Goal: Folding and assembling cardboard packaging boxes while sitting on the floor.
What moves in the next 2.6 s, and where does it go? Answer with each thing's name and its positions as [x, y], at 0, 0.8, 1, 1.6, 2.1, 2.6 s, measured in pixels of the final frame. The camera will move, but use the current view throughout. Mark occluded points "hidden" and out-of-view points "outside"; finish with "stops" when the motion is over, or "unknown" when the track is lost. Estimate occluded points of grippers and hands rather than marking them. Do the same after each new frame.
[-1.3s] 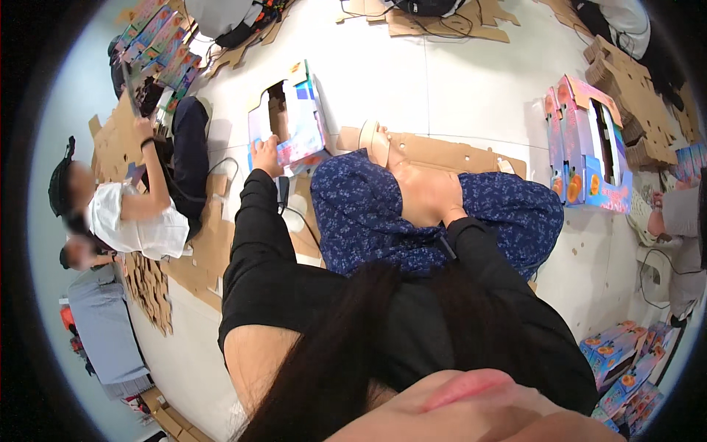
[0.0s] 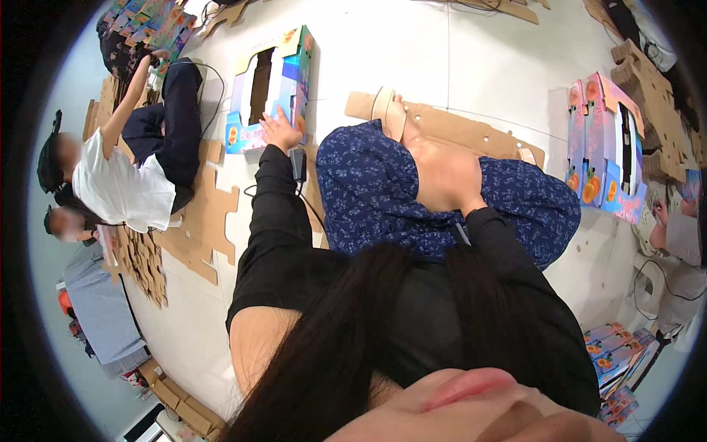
blue and pink printed fruit box: [271, 91] hidden hidden [281, 70] [295, 75] [307, 74]

